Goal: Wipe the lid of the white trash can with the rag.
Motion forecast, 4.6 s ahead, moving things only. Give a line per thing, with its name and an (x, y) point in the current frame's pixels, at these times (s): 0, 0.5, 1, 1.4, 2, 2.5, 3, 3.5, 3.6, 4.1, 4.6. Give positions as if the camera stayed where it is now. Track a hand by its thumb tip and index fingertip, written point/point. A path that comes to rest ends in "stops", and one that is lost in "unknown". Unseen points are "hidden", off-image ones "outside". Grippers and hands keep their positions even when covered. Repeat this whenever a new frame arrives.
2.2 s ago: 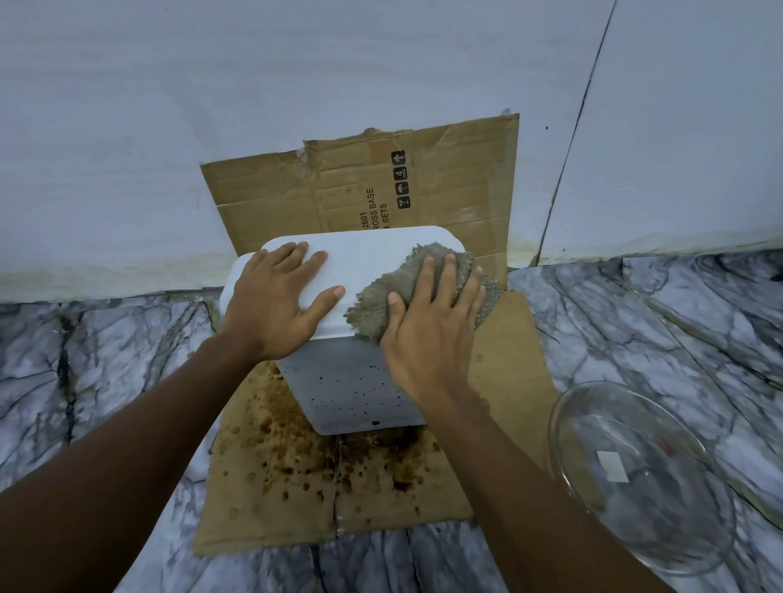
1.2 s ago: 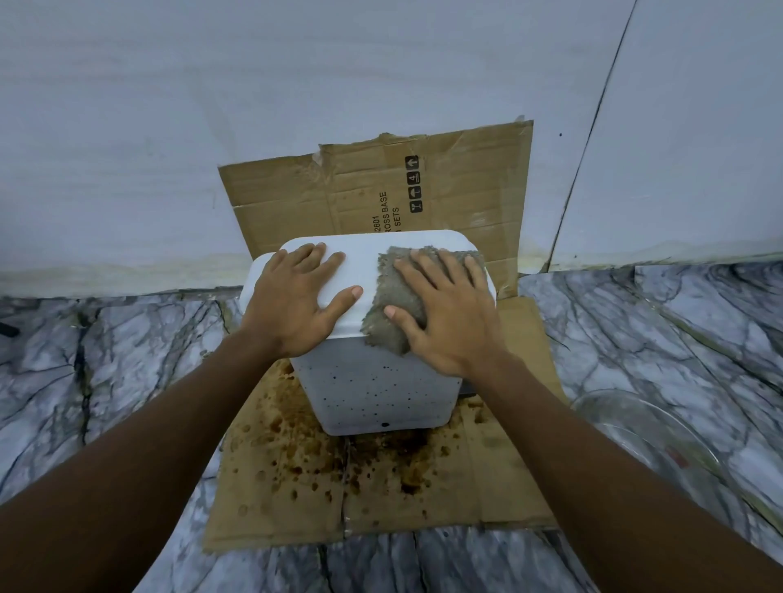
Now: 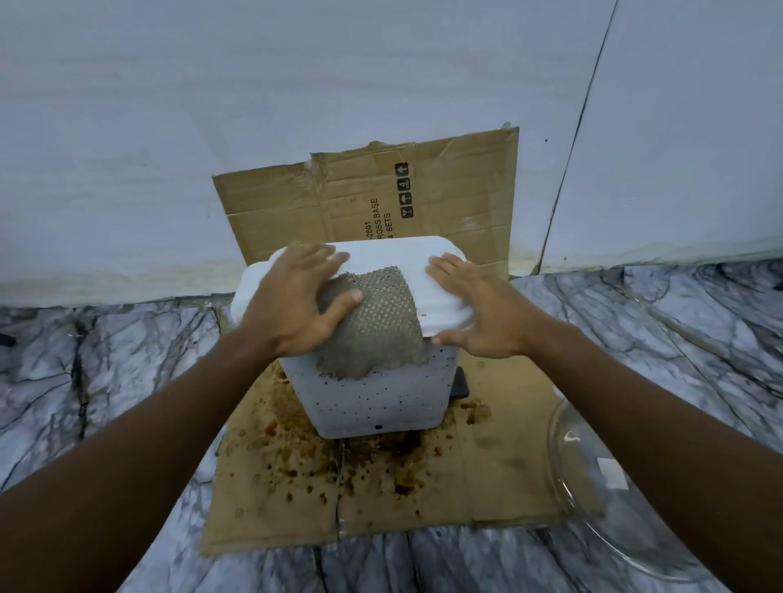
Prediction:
gray-brown rag: (369, 322) (388, 309) (327, 315) (364, 313) (331, 313) (383, 310) (282, 319) (379, 309) (372, 312) (387, 310) (307, 320)
left hand: (359, 289)/(346, 255) (429, 305)/(414, 269) (367, 310)/(358, 274) (403, 307)/(401, 268) (367, 311)/(363, 274) (423, 302)/(410, 266) (313, 311)/(312, 275) (424, 298)/(405, 259) (411, 301)/(400, 259) (431, 300)/(410, 262) (337, 314)/(343, 277)
right hand: (431, 337)/(430, 259) (434, 329)/(431, 259) (433, 328)/(432, 260) (433, 328)/(432, 260) (431, 326)/(431, 263) (432, 323)/(433, 262) (420, 325)/(418, 256) (427, 326)/(419, 258) (422, 326)/(416, 261) (443, 333)/(421, 259) (407, 330)/(410, 262)

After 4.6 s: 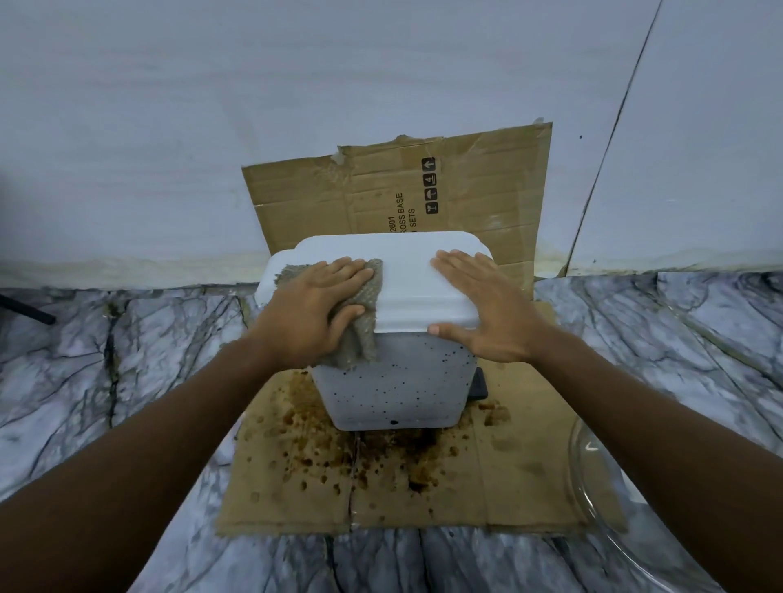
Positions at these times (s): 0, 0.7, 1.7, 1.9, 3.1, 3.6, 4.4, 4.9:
gray-brown rag: (330, 311) (304, 310) (314, 306) (315, 309) (403, 297) (434, 288) (418, 298) (431, 296)
left hand: (361, 305)/(368, 269) (326, 300)/(340, 264) (344, 298)/(321, 262) (344, 304)/(298, 279) (345, 285)/(342, 259) (369, 294)/(356, 259) (351, 280)/(353, 276) (350, 287)/(349, 273)
right hand: (431, 325)/(436, 257) (431, 319)/(434, 258) (431, 319)/(433, 257) (432, 322)/(434, 260) (393, 304)/(387, 260) (416, 300)/(412, 248) (392, 329)/(395, 264) (403, 327)/(410, 264)

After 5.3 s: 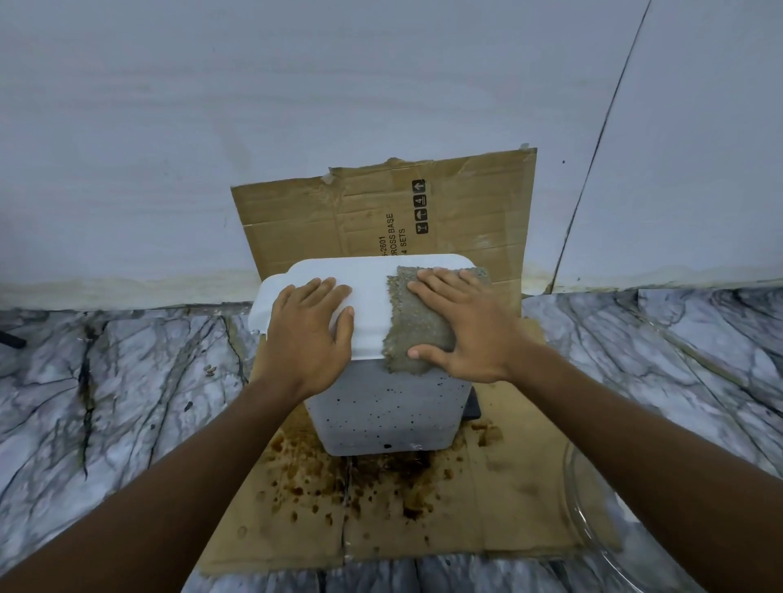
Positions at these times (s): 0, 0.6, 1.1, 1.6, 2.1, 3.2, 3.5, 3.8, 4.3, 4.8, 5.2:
gray-brown rag: (437, 318) (421, 319) (416, 317) (420, 316) (431, 314) (373, 318) (302, 319) (316, 317) (285, 322) (357, 311) (351, 299)
left hand: (345, 309)/(343, 292) (345, 311)/(345, 292) (345, 309)/(346, 293) (347, 308)/(346, 293) (346, 306)/(344, 291) (419, 320)/(412, 278) (329, 329)/(334, 283) (365, 323)/(361, 281) (301, 328)/(312, 282) (410, 317)/(401, 276) (401, 290)/(383, 250)
right hand: (407, 347)/(412, 278) (403, 359)/(391, 276) (400, 357)/(400, 272) (403, 345)/(404, 269) (403, 351)/(400, 278) (430, 359)/(426, 275) (424, 349)/(423, 278) (418, 346)/(420, 277) (421, 348)/(421, 280) (419, 344)/(422, 276) (417, 330)/(421, 264)

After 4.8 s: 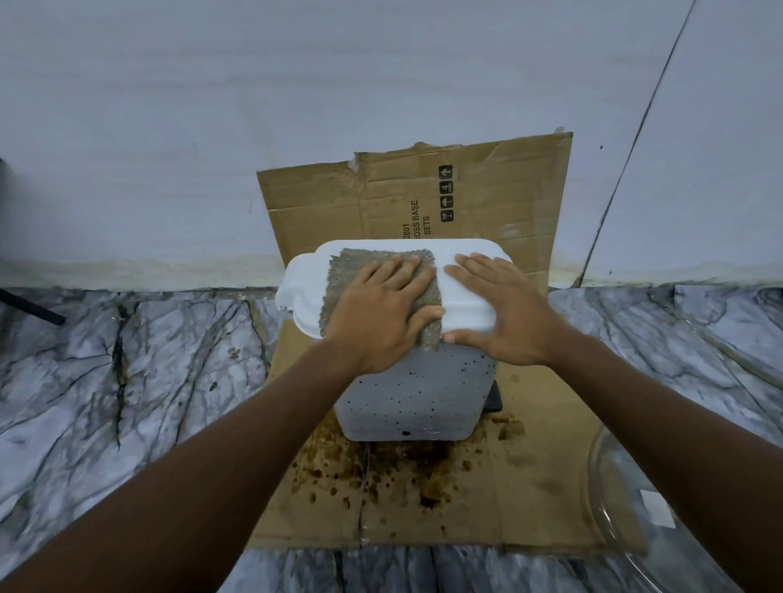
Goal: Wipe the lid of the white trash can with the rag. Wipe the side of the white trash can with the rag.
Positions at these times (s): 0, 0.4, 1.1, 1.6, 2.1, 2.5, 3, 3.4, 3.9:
gray-brown rag: (382, 297) (376, 285) (375, 257) (370, 254) (361, 282) (356, 301) (356, 300) (363, 299) (381, 301)
white pedal trash can: (404, 341) (406, 333) (406, 317) (405, 313) stops
left hand: (437, 304)/(427, 263) (427, 277)/(410, 236) (407, 234)/(388, 221) (394, 232)/(374, 204) (387, 283)/(365, 245) (381, 299)/(351, 266) (383, 296)/(353, 261) (397, 293)/(361, 259) (420, 290)/(381, 258)
right hand: (445, 332)/(449, 263) (443, 318)/(448, 250) (437, 270)/(440, 224) (431, 254)/(438, 218) (432, 245)/(437, 213) stops

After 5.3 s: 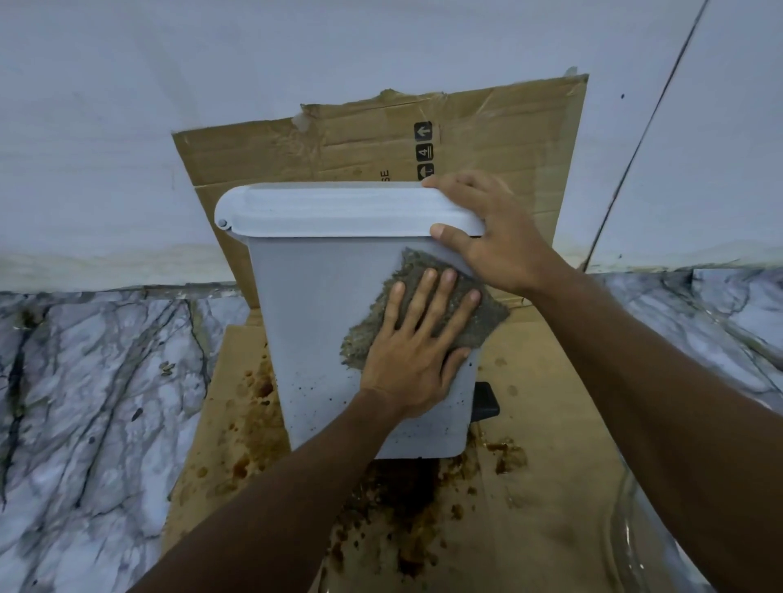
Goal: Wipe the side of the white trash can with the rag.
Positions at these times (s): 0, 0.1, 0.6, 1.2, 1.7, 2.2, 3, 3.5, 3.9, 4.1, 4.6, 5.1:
gray-brown rag: (423, 315) (427, 361) (424, 311) (431, 308) (418, 423) (401, 358) (361, 386) (324, 330) (324, 405) (332, 376) (333, 413) (313, 407)
left hand: (464, 339)/(465, 285) (463, 389)/(476, 339) (468, 337)/(466, 281) (471, 329)/(471, 274) (447, 453)/(473, 412) (438, 369)/(431, 318) (394, 394)/(379, 346) (356, 324)/(318, 277) (337, 389)/(281, 378) (360, 354)/(303, 336) (325, 386)/(279, 412) (301, 382)/(264, 401)

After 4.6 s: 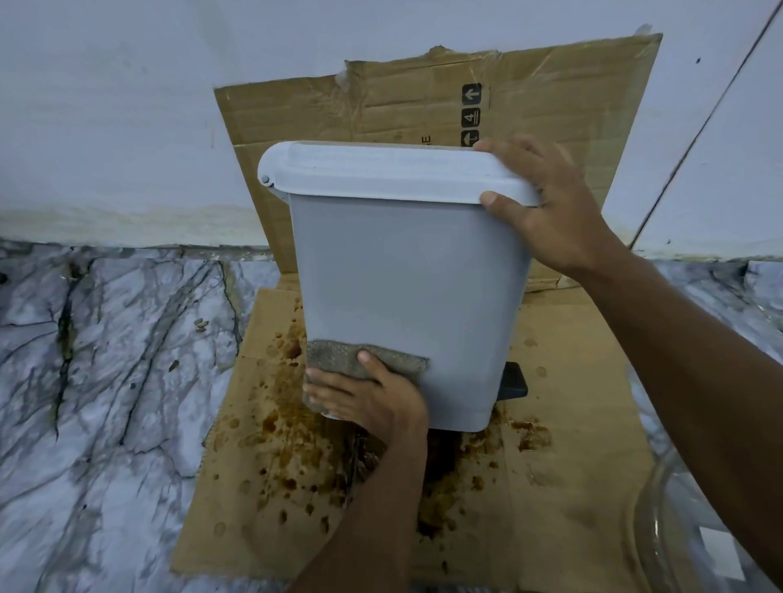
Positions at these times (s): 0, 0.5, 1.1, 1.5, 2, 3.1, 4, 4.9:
gray-brown rag: (363, 377) (344, 370) (369, 276) (350, 264) (447, 372) (403, 259) (461, 349) (447, 393)
left hand: (357, 350)/(310, 372) (334, 344)/(296, 360) (423, 264)/(376, 219) (375, 245)/(328, 210) (472, 397)/(492, 357) (438, 235)/(386, 200) (499, 367)/(514, 325) (471, 419)/(507, 389)

